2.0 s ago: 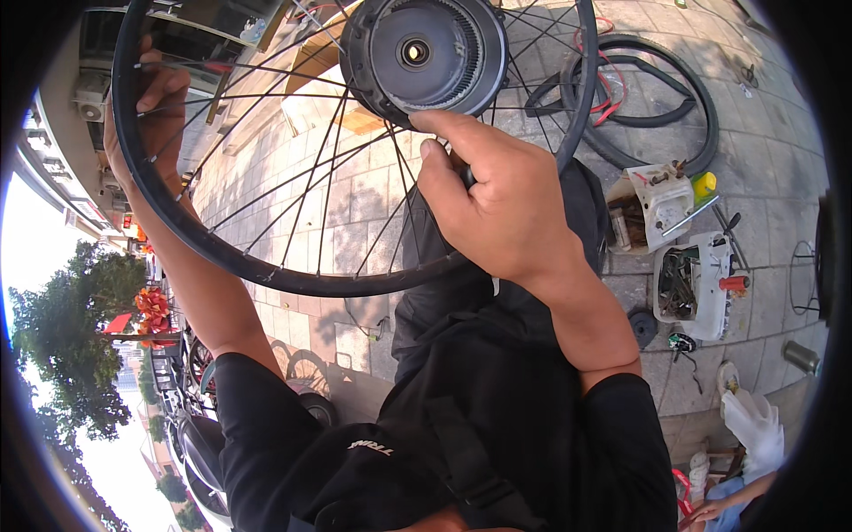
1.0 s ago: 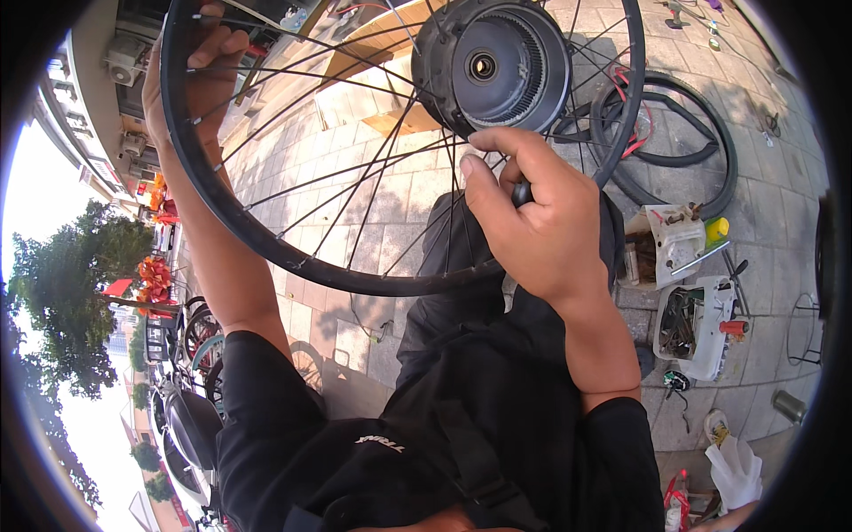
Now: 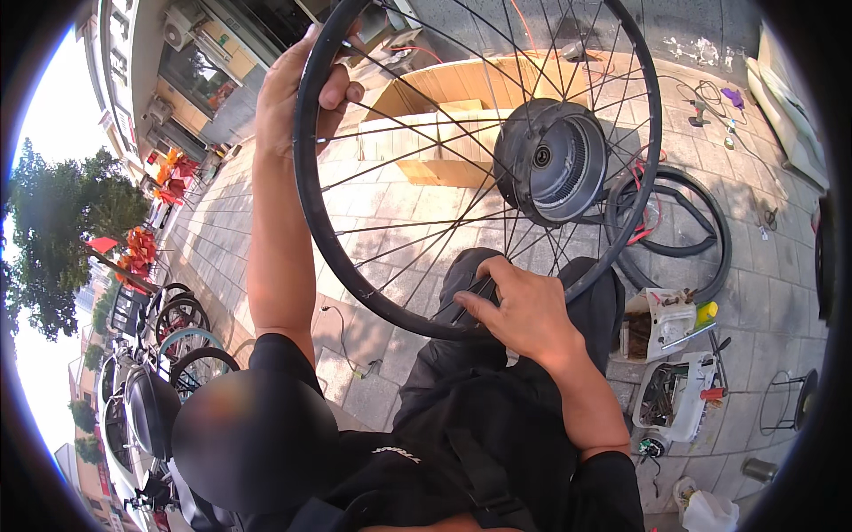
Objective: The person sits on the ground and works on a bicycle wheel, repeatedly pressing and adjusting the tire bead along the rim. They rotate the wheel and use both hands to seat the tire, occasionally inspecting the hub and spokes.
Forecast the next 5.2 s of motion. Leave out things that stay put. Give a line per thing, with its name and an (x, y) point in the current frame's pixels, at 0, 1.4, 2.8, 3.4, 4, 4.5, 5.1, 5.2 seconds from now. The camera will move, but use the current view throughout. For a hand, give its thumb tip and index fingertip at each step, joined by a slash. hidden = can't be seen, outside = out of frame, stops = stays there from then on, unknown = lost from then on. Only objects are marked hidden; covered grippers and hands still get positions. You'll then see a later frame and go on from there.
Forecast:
black spoked bicycle wheel with motor hub: (516, 160) (503, 244) (499, 256) (486, 244) (488, 238) (493, 234) stops
small round spoke wrench: hidden hidden (518, 232) (490, 223) (468, 216) stops
left hand: (302, 34)/(350, 22) (466, 155)/(473, 167) (472, 193)/(478, 209) (463, 189)/(472, 205) (457, 191)/(464, 205) (458, 190)/(466, 204) (465, 194)/(468, 198) (465, 196)/(467, 200)
right hand: (468, 299)/(491, 279) (483, 328)/(491, 320) (519, 237)/(518, 223) (491, 227)/(494, 216) (470, 215)/(471, 213) (474, 211)/(474, 205) (466, 220)/(474, 209) (466, 221)/(473, 210)

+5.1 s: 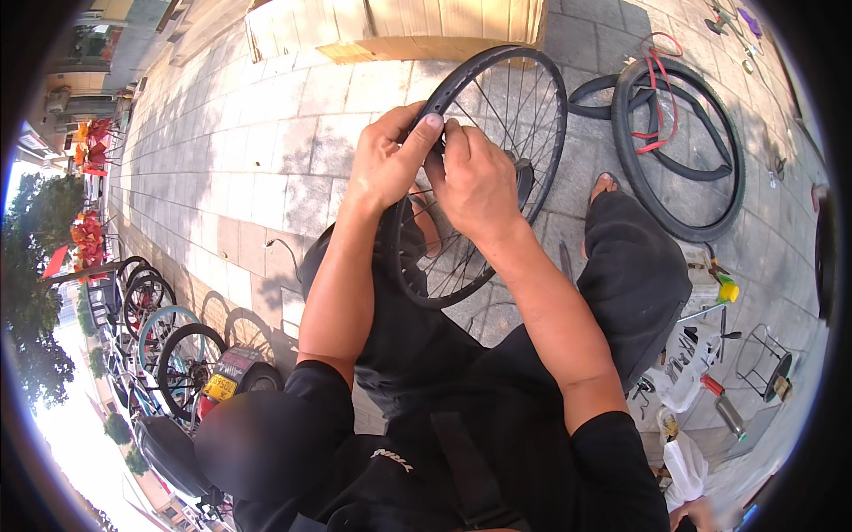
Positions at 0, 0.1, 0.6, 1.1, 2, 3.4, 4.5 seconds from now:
black spoked bicycle wheel with motor hub: (489, 173) (488, 175) (504, 202) (524, 205) (548, 218) (548, 222) (535, 217)
left hand: (432, 115)/(435, 114) (432, 119)/(433, 116) (453, 160)/(450, 138) (445, 177)/(423, 152) (477, 224)/(488, 166) (497, 229)/(491, 187) (490, 203)/(467, 187)
right hand: (436, 157)/(449, 135) (437, 157)/(446, 136) (455, 167)/(446, 172) (458, 179)/(437, 190) (477, 179)/(470, 196) (476, 186)/(468, 206) (501, 176)/(465, 196)

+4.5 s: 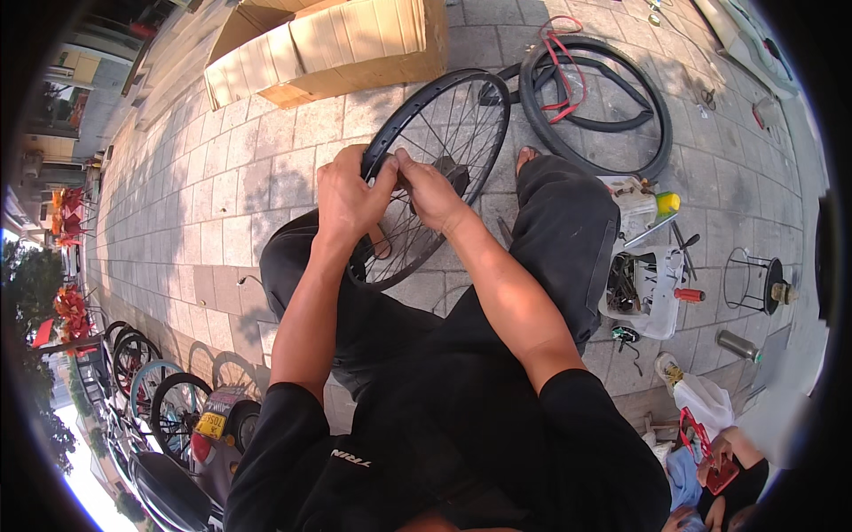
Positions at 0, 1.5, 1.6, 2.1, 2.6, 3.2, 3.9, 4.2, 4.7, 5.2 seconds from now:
black spoked bicycle wheel with motor hub: (437, 173) (425, 170) (426, 169) (427, 170) (418, 177) (428, 165) (435, 165) stops
small round spoke wrench: hidden (419, 173) (419, 173) (413, 162) (406, 149) (399, 149) (388, 161) (390, 160) (383, 157) (383, 157)
left hand: (391, 164)/(373, 160) (395, 178)/(387, 148) (395, 177)/(384, 149) (398, 179)/(387, 155) (389, 161)/(376, 131) (368, 186)/(371, 157) (384, 173)/(372, 154) stops
right hand: (401, 148)/(378, 172) (410, 150)/(391, 160) (411, 150)/(392, 160) (411, 154)/(393, 164) (414, 148)/(399, 147) (404, 151)/(401, 152) (394, 165)/(390, 158) (398, 164)/(401, 149) (394, 162)/(392, 148) (393, 160)/(389, 148)

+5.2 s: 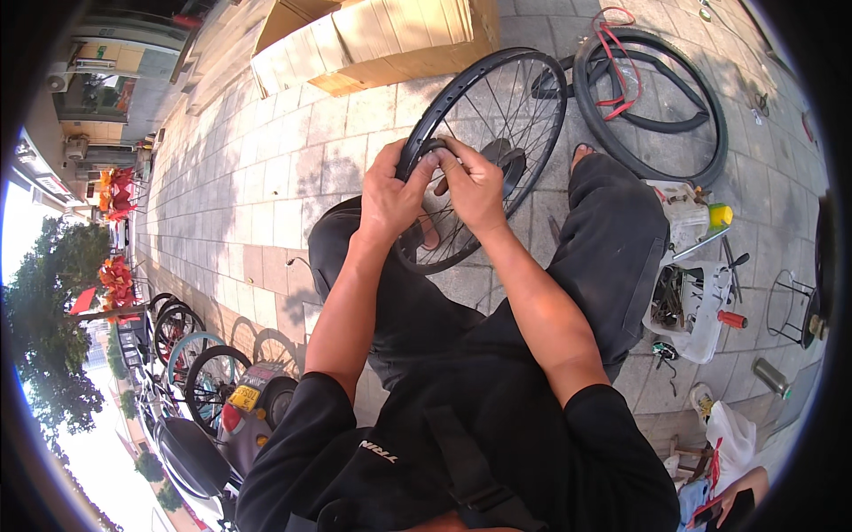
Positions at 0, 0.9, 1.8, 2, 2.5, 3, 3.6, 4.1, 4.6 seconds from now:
black spoked bicycle wheel with motor hub: (486, 160) (488, 162) (486, 164) (490, 169) (491, 168) (485, 155) (488, 145) (494, 140) (495, 137)
small round spoke wrench: (431, 149) hidden (439, 174) (434, 179) hidden hidden hidden hidden hidden
left hand: (433, 160)/(420, 148) (440, 159)/(418, 164) (435, 185)/(417, 144) (433, 183)/(415, 146) (432, 169)/(409, 166) (451, 195)/(435, 178) (476, 197)/(454, 151) (485, 202)/(464, 174) (484, 205)/(463, 172)
right hand: (440, 153)/(437, 140) (453, 156)/(428, 154) (438, 160)/(430, 169) (436, 160)/(422, 172) (446, 160)/(423, 165) (472, 171)/(444, 171) (483, 149)/(470, 152) (498, 128)/(479, 131) (501, 127)/(483, 131)

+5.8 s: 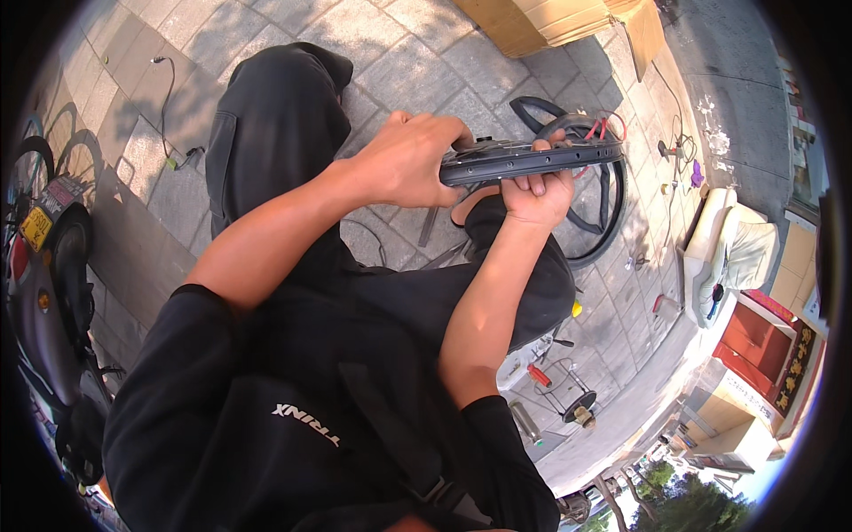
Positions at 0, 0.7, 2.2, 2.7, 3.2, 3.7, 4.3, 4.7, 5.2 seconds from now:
black spoked bicycle wheel with motor hub: (522, 160) (525, 145) (511, 151) (499, 149) (505, 167) (506, 169) (511, 164) (506, 149) (508, 155)
small round spoke wrench: hidden hidden (469, 99) (468, 105) (467, 111) (466, 117) (466, 117) (466, 118) hidden
left hand: (451, 190)/(461, 145) (498, 159)/(532, 120) (462, 107)/(488, 76) (473, 105)/(459, 77) (476, 129)/(491, 101) (481, 138)/(503, 109) (477, 146)/(519, 113) (475, 139)/(497, 101) (496, 170)/(534, 132)
right hand: (569, 145)/(562, 130) (521, 132)/(514, 118) (466, 113)/(466, 89) (473, 112)/(448, 90) (479, 104)/(451, 108) (485, 119)/(455, 119) (491, 117)/(464, 108) (489, 125)/(457, 107) (498, 132)/(477, 110)

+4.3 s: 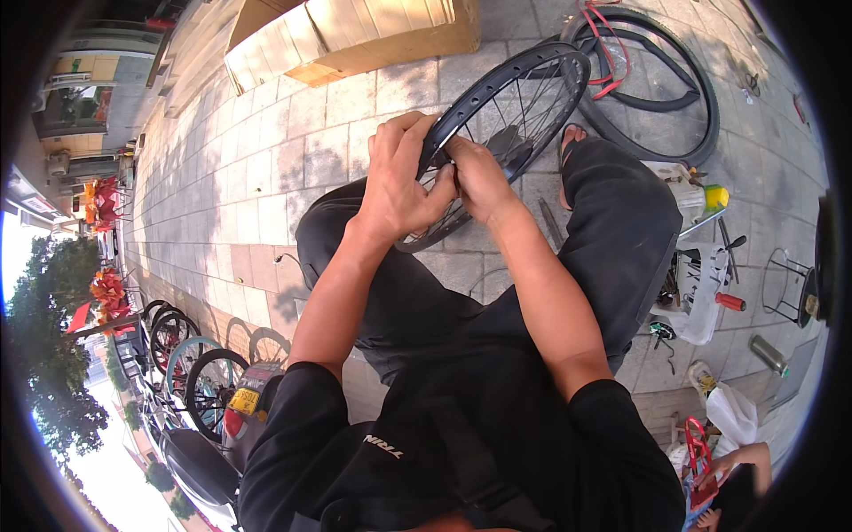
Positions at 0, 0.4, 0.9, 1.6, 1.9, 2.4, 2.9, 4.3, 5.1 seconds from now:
black spoked bicycle wheel with motor hub: (495, 144) (483, 137) (493, 138) (499, 138) (496, 133) (497, 133) (476, 139) (481, 143) (490, 137)
small round spoke wrench: (441, 147) (442, 147) hidden hidden hidden hidden (448, 133) (420, 155) (437, 155)
left hand: (447, 164)/(433, 118) (448, 159)/(422, 125) (474, 166)/(453, 116) (470, 170)/(462, 134) (476, 160)/(460, 131) (477, 154)/(455, 139) (424, 159)/(415, 146) (414, 170)/(405, 143) (428, 162)/(420, 139)
right hand: (452, 129)/(429, 146) (459, 134)/(430, 147) (489, 124)/(463, 125) (490, 124)/(467, 125) (500, 117)/(472, 120) (511, 119)/(478, 118) (460, 128)/(449, 131) (426, 157)/(437, 147) (455, 145)/(447, 148)

